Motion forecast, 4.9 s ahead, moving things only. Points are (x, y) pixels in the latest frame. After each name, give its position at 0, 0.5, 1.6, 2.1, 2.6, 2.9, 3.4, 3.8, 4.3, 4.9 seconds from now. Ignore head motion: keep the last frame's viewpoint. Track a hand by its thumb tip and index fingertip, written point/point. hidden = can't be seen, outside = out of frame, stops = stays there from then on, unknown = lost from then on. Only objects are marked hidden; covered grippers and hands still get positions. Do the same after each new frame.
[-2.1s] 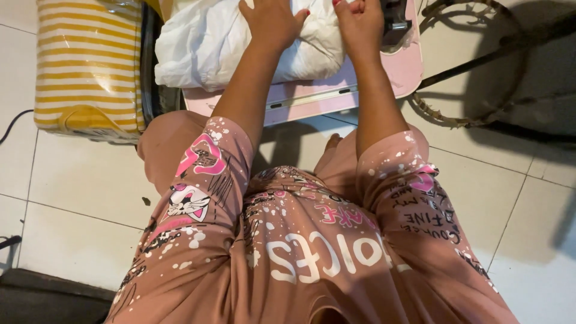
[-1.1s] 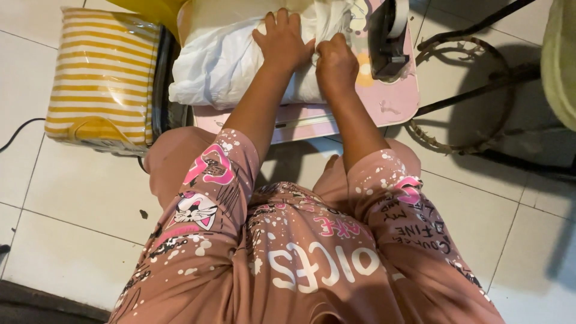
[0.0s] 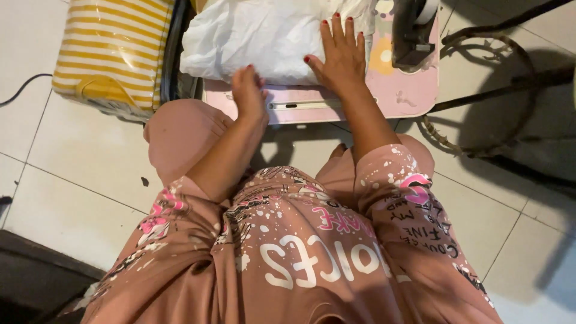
blue clothing package wrapped in white plastic: (281, 38) (287, 31) (276, 32) (279, 30) (271, 36) (279, 35) (280, 30) (283, 28) (287, 25) (289, 31)
left hand: (247, 67)/(250, 65) (220, 40)/(210, 29) (193, 35)/(183, 25) (240, 43)/(239, 38) (206, 56)/(200, 35) (204, 68)/(209, 54) (216, 59)/(220, 57) (226, 55)/(205, 38) (219, 38)/(217, 34) (265, 93)/(256, 40)

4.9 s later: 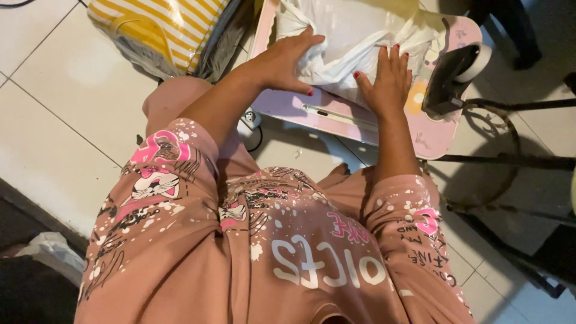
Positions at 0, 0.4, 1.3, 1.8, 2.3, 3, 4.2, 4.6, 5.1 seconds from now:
blue clothing package wrapped in white plastic: (349, 43) (353, 47) (352, 52) (360, 47) (359, 60) (341, 79) (336, 83) (342, 74) (342, 70)
left hand: (304, 91)/(318, 38) (308, 27)/(305, 16) (275, 50)/(309, 30) (281, 43)/(314, 24) (306, 17)/outside outside (282, 19)/(262, 1) (272, 59)/(271, 62) (279, 73)/(269, 64)
right hand: (358, 74)/(384, 48) (360, 76)/(387, 51) (392, 80)/(398, 55) (367, 105)/(385, 60) (421, 98)/(415, 68) (425, 33)/(426, 38) (418, 71)/(420, 74) (412, 92)/(401, 99) (410, 94)/(399, 102)

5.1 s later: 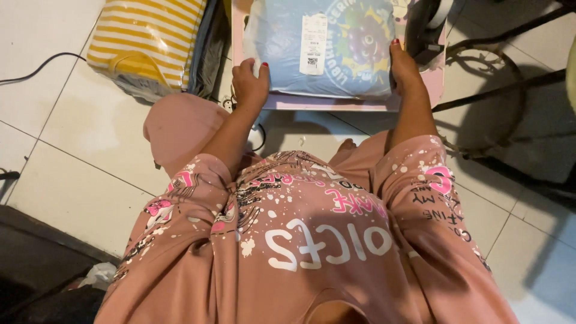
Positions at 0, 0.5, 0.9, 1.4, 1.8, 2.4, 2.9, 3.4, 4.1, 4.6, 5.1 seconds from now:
blue clothing package wrapped in white plastic: (322, 43) (320, 46) (322, 45) (320, 49) (318, 47) (308, 52) (314, 57) (310, 48) (314, 50) (308, 41) (314, 39)
left hand: (264, 66)/(253, 61) (257, 58)/(252, 59) (251, 55)/(248, 55) (247, 58)/(237, 46) (255, 20)/(256, 20) outside (273, 40)/(262, 17) (314, 55)/(305, 23) (301, 58)/(292, 23) (311, 77)/(309, 41) (311, 78)/(311, 43)
right hand: (397, 43)/(390, 55) (392, 45)/(385, 55) (393, 45)/(385, 54) (390, 44)/(385, 55) (387, 42)/(382, 53) (379, 48)/(374, 57) (388, 49)/(381, 57) (328, 50)/(341, 24) (353, 55)/(363, 34) (338, 56)/(350, 31) (339, 58)/(352, 34)

